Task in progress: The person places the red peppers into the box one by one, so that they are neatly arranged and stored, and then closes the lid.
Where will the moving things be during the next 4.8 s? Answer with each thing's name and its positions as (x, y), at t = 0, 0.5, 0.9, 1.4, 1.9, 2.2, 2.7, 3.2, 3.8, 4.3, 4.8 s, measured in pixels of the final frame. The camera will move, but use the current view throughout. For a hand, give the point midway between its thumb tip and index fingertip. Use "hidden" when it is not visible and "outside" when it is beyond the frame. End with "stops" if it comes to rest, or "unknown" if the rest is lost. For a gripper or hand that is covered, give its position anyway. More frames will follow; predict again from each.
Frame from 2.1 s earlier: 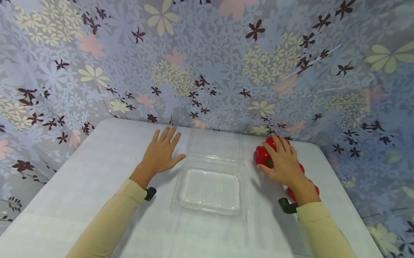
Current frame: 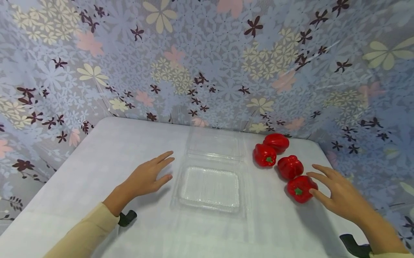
left hand: (179, 167) (188, 169) stops
right hand: (311, 183) (320, 184) (322, 182) (317, 185) (309, 190) (307, 189) (304, 188) (302, 193) stops

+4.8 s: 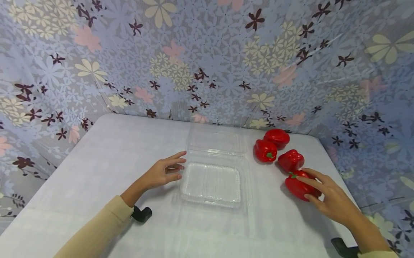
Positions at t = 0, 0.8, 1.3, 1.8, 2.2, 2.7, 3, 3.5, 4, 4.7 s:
red bell pepper: (303, 186) (302, 185) (294, 179) (289, 168) (285, 158) (274, 152) (262, 151) (244, 156) (221, 165) (213, 167)
right hand: (304, 189) (303, 189) (297, 184) (291, 175) (288, 164) (276, 157) (264, 156) (246, 161) (223, 170) (216, 170)

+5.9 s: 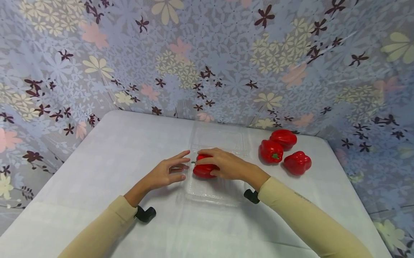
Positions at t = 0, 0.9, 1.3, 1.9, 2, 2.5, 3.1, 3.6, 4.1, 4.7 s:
right hand: (208, 169) (208, 169) (208, 170) (217, 161) (221, 158) (254, 152) (287, 152) (305, 153) (298, 156) (303, 162)

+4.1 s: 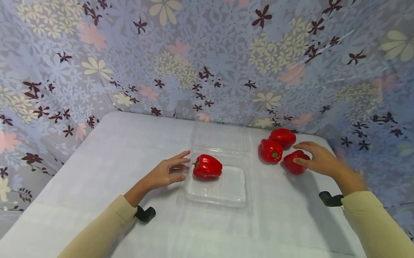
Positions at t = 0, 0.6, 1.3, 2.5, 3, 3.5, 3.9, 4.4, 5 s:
red bell pepper: (297, 163) (301, 165) (311, 171) (311, 183) (311, 183) (312, 184) (312, 184) (313, 183) (308, 181)
right hand: (297, 155) (303, 161) (317, 170) (312, 176) (312, 177) (313, 178) (314, 179) (314, 179) (309, 178)

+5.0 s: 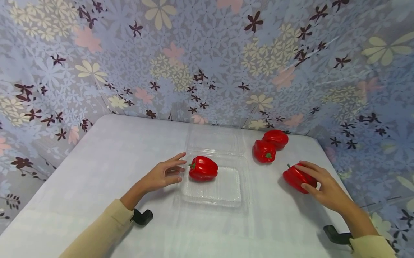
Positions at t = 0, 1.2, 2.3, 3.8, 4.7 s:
red bell pepper: (300, 178) (259, 173) (213, 185) (201, 185) (199, 185)
right hand: (301, 176) (262, 176) (217, 187) (206, 188) (205, 189)

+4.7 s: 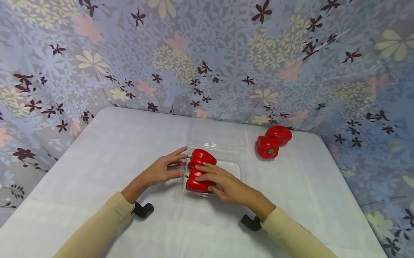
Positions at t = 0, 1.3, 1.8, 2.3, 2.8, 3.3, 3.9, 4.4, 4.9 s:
red bell pepper: (267, 147) (267, 147) (267, 147) (267, 147) (267, 147) (267, 147) (267, 150) (272, 152) (273, 156)
right hand: (207, 184) (231, 175) (265, 157) (285, 143) (281, 145) (275, 148) (275, 149) stops

